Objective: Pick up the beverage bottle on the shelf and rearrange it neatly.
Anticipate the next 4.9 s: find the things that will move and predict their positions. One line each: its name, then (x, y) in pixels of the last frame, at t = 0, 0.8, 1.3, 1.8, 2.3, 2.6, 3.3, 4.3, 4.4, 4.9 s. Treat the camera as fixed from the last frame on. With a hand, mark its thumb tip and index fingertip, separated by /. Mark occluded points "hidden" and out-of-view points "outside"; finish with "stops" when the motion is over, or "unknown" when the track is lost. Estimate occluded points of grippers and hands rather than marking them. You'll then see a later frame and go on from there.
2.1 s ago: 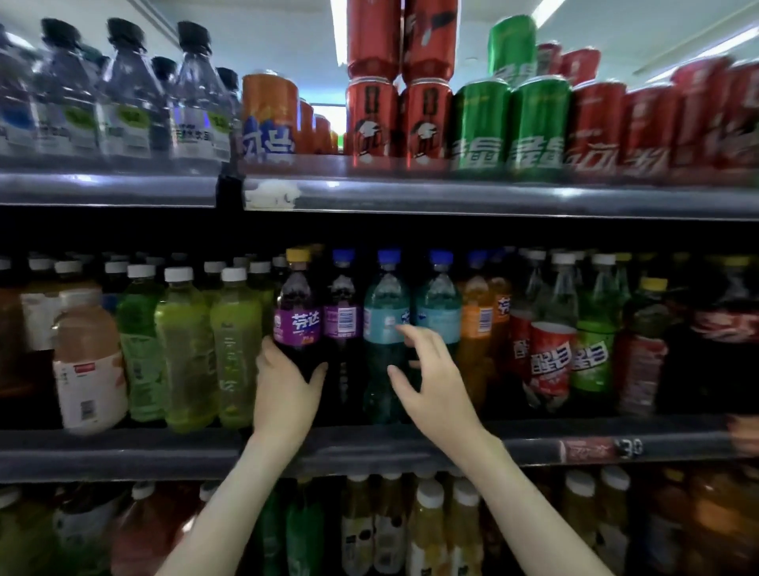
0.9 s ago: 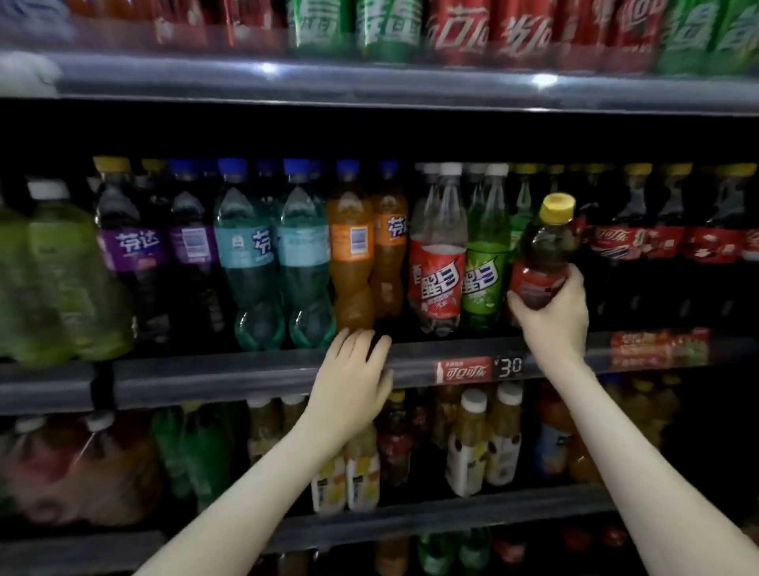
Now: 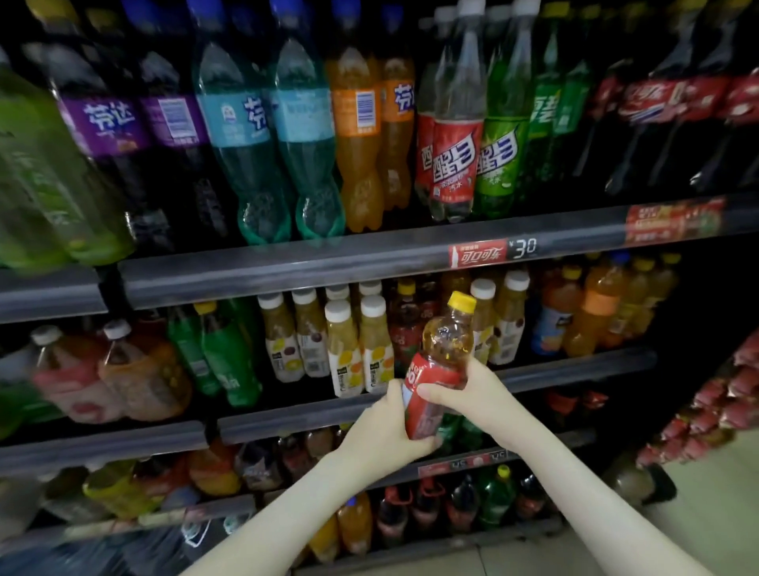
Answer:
iced tea bottle with red label and yellow cap: (436, 368) (457, 344) (437, 320) (436, 315) (439, 322) stops
yellow juice bottle with white cap and passion fruit label: (479, 321) (479, 321) (479, 321) (479, 321) (476, 325) (480, 335) (329, 386) (287, 401) (290, 399) (281, 402)
left hand: (444, 436)/(418, 391) (401, 340)/(408, 301) (397, 342)/(403, 300) (397, 338)/(404, 297) (421, 379)/(425, 332) (410, 403)/(410, 363) (344, 420)/(316, 396) (311, 410)/(280, 388) (314, 408)/(284, 387) (304, 409)/(273, 389)
right hand: (416, 389)/(425, 357) (435, 353)/(469, 325) (427, 346)/(457, 303) (444, 351)/(429, 303) (466, 324)/(491, 281) (466, 335)/(485, 313) (308, 409)/(323, 359) (365, 363)/(397, 347) (367, 371)/(396, 341) (359, 374)/(351, 366)

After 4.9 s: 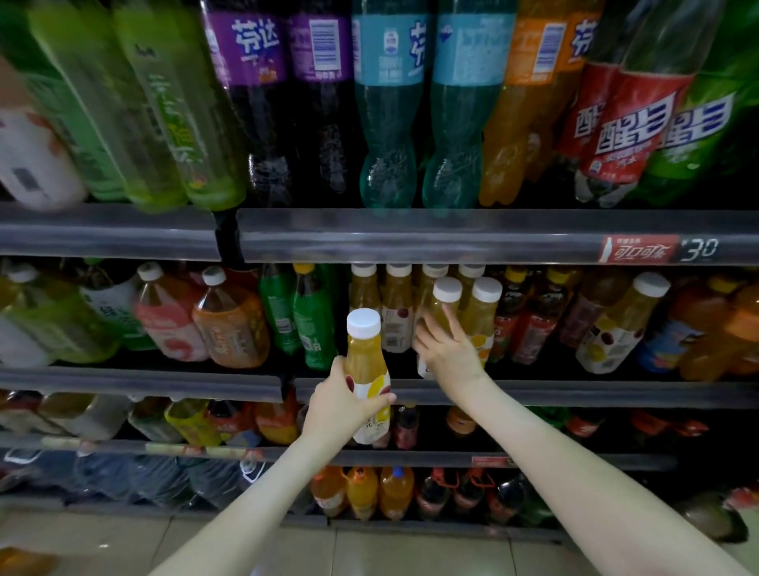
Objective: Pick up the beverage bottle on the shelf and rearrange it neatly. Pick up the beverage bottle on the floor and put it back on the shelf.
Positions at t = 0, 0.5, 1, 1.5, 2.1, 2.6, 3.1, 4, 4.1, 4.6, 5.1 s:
yellow juice bottle with white cap and passion fruit label: (368, 378) (370, 360) (358, 331) (359, 327) (359, 327) (359, 327) (357, 326) (365, 323) (366, 322) (366, 334) (366, 334)
yellow juice bottle with white cap and fruit label: (620, 325) (620, 325) (620, 325) (620, 325) (617, 325) (585, 342) (399, 360) (405, 328) stops
left hand: (394, 390)/(362, 363) (371, 389)/(349, 355) (330, 392)/(314, 356) (388, 363)/(358, 322) (491, 377)/(493, 325) (413, 373)/(410, 332) (362, 374)/(371, 330) (365, 366)/(379, 326) (366, 367)/(380, 327) (371, 365)/(375, 322) (485, 299)/(490, 255)
right hand: (445, 360)/(434, 349) (343, 376)/(363, 350) (337, 330)/(359, 335) (509, 334)/(530, 314) (602, 331)/(634, 323) (556, 354)/(595, 338) (374, 375)/(411, 345) (406, 366)/(400, 310) (411, 366)/(394, 309) (395, 361)/(391, 306) (498, 303)/(495, 268)

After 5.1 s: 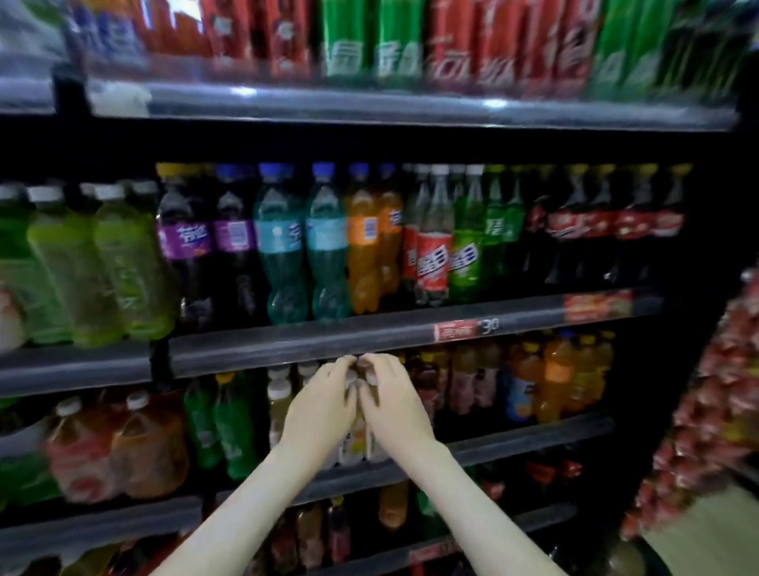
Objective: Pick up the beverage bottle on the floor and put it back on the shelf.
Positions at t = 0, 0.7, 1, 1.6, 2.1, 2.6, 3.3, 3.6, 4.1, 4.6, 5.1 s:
peach vitamin water bottle with red V label: (7, 306) (7, 306) (7, 306) outside outside outside outside outside outside outside outside
left hand: (354, 375)/(355, 345) (195, 407)/(196, 370) outside outside outside outside unknown
right hand: (360, 375)/(357, 353) (208, 406)/(213, 372) outside outside/(4, 304) outside outside unknown

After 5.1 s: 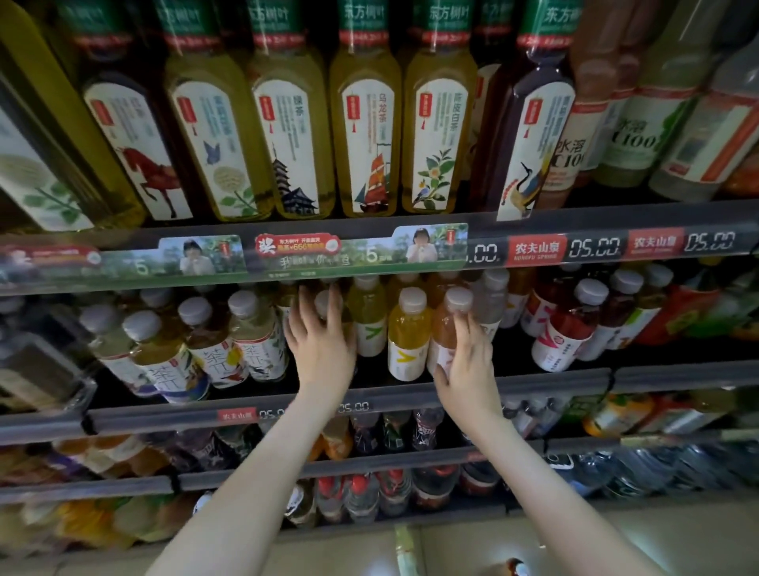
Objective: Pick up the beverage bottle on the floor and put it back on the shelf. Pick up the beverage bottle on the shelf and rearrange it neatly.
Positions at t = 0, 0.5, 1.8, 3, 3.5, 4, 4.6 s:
amber tea bottle with white label and white cap: hidden hidden hidden outside (663, 528) outside outside
left hand: (350, 326)/(330, 290) (344, 330)/(329, 289) (499, 366)/(503, 333) outside outside/(632, 516) outside outside
right hand: (436, 365)/(454, 309) (427, 375)/(434, 317) (520, 376)/(531, 335) outside (654, 573)/(652, 512) outside outside

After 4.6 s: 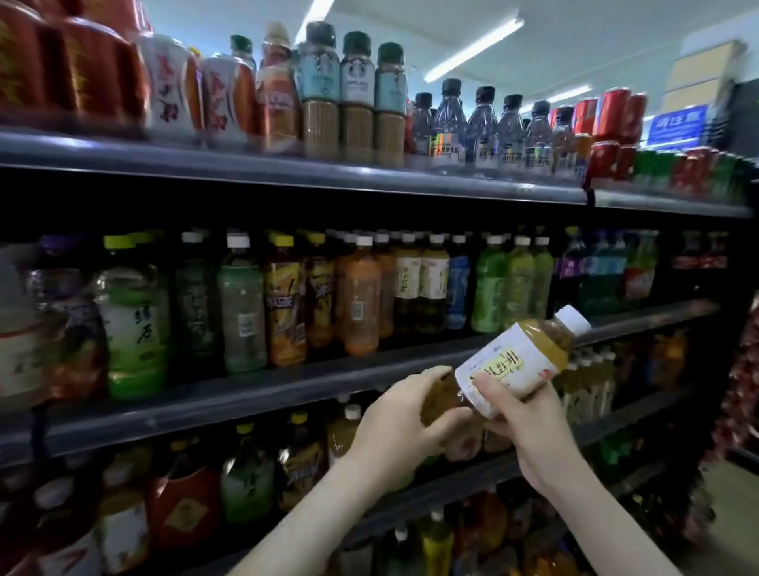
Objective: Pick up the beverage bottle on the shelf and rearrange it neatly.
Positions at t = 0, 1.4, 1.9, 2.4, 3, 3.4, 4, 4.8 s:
amber tea bottle with white label and white cap: (504, 368) (421, 283) hidden hidden hidden hidden hidden hidden
left hand: (473, 411)/(457, 365) (396, 333)/(385, 312) outside outside outside outside outside outside
right hand: (475, 381)/(481, 362) (432, 334)/(443, 309) outside outside outside outside outside outside

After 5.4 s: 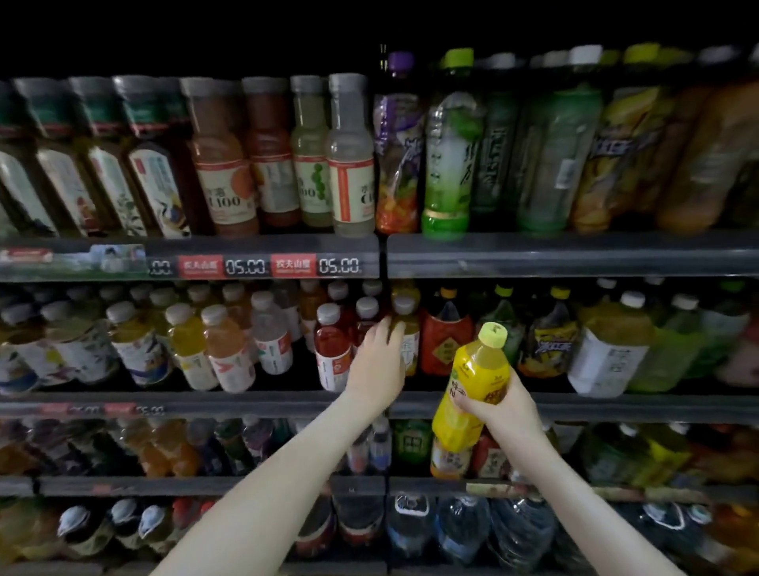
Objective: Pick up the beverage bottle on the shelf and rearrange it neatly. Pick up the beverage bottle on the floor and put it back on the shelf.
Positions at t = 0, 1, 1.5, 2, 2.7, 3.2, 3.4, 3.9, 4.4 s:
bright yellow bottle with yellow cap: (472, 390) (447, 351) (405, 336) (405, 339) (405, 339) (405, 339) (405, 339) (405, 339) hidden
Tea Pi bottle with green and orange fruit label: (404, 336) (393, 357) (325, 371) (291, 384) (195, 349) (135, 378) (96, 419) (48, 455) (26, 393)
left hand: (395, 359)/(396, 322) (393, 351)/(376, 340) (317, 329)/(296, 338) (287, 342)/(264, 348) (127, 364)/(153, 335) (51, 411)/(113, 373) outside/(77, 423) outside/(42, 456) outside
right hand: (451, 394)/(478, 360) (431, 357)/(456, 336) (387, 341)/(412, 332) (344, 370)/(376, 332) (109, 358)/(163, 337) (97, 356)/(119, 356) (79, 383)/(93, 386) (2, 408)/(33, 402) outside

